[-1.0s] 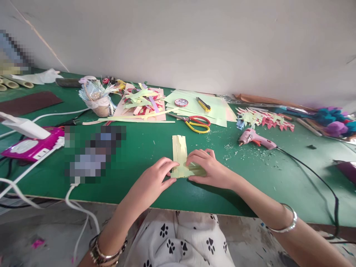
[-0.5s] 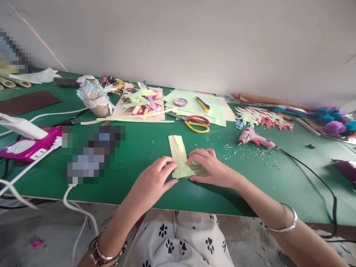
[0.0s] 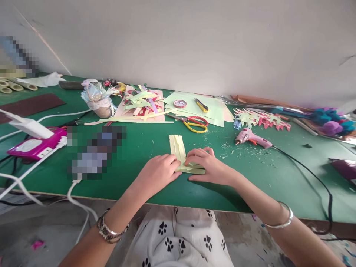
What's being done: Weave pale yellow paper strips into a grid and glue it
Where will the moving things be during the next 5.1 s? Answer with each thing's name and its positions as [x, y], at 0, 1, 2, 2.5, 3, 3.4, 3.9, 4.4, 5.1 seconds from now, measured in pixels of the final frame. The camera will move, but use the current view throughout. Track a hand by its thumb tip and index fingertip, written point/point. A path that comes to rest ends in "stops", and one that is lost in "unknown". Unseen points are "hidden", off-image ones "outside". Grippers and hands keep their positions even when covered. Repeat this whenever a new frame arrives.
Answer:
woven pale yellow paper strips: [182, 160] [184, 151] [179, 152] [184, 136] [180, 148] [181, 149] [185, 142] [184, 141] [182, 144]
left hand: [178, 172]/[178, 167] [184, 142]/[182, 143] [186, 145]/[165, 146] [185, 132]/[173, 134] [183, 142]/[179, 142] [181, 140]/[175, 144] [184, 137]/[183, 135] [185, 138]/[183, 136] [180, 140]/[181, 136]
right hand: [189, 177]/[186, 167] [193, 147]/[196, 154] [190, 142]/[202, 150] [199, 131]/[198, 137] [194, 136]/[193, 140] [202, 134]/[201, 136] [186, 138]/[190, 133] [189, 137]/[188, 137] [192, 139]/[190, 141]

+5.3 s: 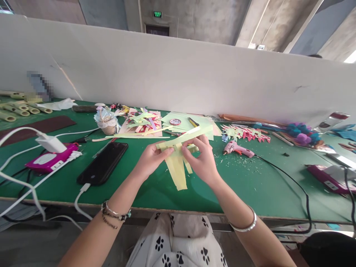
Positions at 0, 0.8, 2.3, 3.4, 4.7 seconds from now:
woven pale yellow paper strips: [177, 152] [177, 155] [180, 153] [177, 153] [180, 171]
left hand: [175, 148]/[176, 146] [172, 149]/[173, 149] [172, 152]/[174, 151] [174, 147]/[172, 148] [179, 181]/[182, 168]
right hand: [183, 147]/[182, 149] [196, 148]/[195, 143] [211, 152]/[212, 146] [195, 154]/[193, 152] [189, 181]/[182, 165]

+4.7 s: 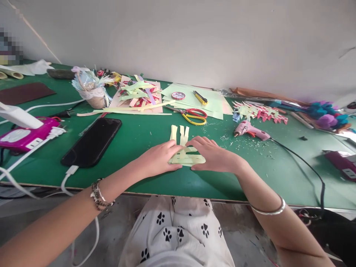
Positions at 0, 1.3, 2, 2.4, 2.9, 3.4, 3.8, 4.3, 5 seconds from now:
woven pale yellow paper strips: [182, 154] [176, 157] [178, 157] [177, 156] [179, 158] stops
left hand: [181, 165]/[184, 150] [173, 174]/[171, 150] [170, 172]/[175, 159] [167, 170]/[173, 164] [166, 171]/[173, 165] [167, 172]/[174, 165] [166, 172]/[174, 166] [166, 173]/[174, 167] [168, 173]/[174, 162]
right hand: [192, 165]/[185, 148] [180, 172]/[177, 156] [184, 170]/[178, 154] [179, 168]/[176, 158] [183, 150]/[167, 151] [184, 153]/[174, 151] [166, 148]/[164, 134] [176, 139]/[174, 127] [176, 142]/[174, 130]

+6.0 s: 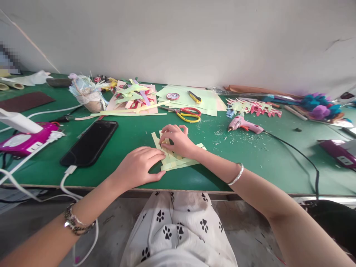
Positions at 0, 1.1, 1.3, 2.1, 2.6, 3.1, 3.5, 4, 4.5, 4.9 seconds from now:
woven pale yellow paper strips: [173, 157] [174, 155] [176, 151] [175, 140] [173, 140] [174, 140] [174, 140] [174, 140] [174, 139] [174, 137]
left hand: [163, 169]/[165, 159] [165, 170]/[168, 155] [169, 164]/[169, 150] [159, 164]/[170, 153] [160, 173]/[172, 157] [160, 181]/[174, 155] [159, 179]/[174, 154] unknown
right hand: [163, 143]/[162, 145] [171, 138]/[168, 127] [173, 137]/[169, 132] [176, 154]/[173, 154] [180, 155]/[175, 148] [182, 151]/[177, 145] [181, 151]/[175, 146] [181, 149]/[176, 144] [181, 150]/[177, 143] [186, 141]/[177, 140]

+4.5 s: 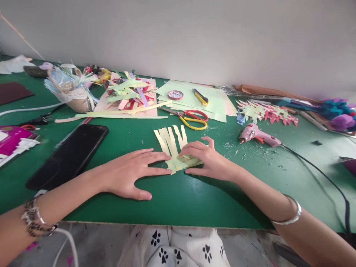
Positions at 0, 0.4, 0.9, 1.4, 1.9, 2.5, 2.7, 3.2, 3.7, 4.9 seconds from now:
single pale yellow paper strip: hidden hidden hidden hidden hidden hidden hidden hidden [241, 126] [185, 111]
left hand: [151, 198]/[172, 173] [167, 197]/[184, 164] [169, 198]/[183, 167] [188, 166]/[178, 165] [179, 155]/[177, 159] [175, 148]/[176, 158] [175, 149]/[176, 159] [176, 150]/[177, 160] [176, 151]/[176, 163] [172, 171]/[174, 162]
right hand: [185, 169]/[179, 159] [191, 157]/[180, 154] [203, 159]/[195, 156] [197, 149]/[193, 152] [185, 165]/[188, 164] [190, 163]/[188, 157] [195, 160]/[189, 155] [212, 152]/[207, 147] [267, 116]/[273, 107] [192, 170]/[188, 161]

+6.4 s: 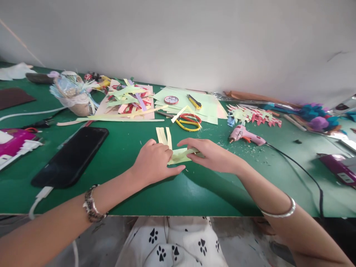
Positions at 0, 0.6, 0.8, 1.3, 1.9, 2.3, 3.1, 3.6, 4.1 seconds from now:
woven pale yellow paper strips: [172, 151] [172, 148] [173, 147] [174, 147] [173, 147] [173, 148] [174, 146] [171, 146] [169, 143]
left hand: [184, 167]/[166, 164] [178, 159]/[168, 161] [175, 158]/[166, 164] [173, 153]/[168, 160] [172, 153]/[170, 157] [174, 155]/[170, 156] [172, 150]/[166, 160] [171, 152]/[170, 154] [173, 150]/[164, 162]
right hand: [190, 156]/[177, 149] [182, 150]/[174, 148] [179, 150]/[174, 150] [188, 154]/[183, 147] [191, 148]/[192, 155] [186, 149]/[187, 154] [191, 151]/[184, 148] [188, 142]/[182, 145] [176, 146]/[171, 146]

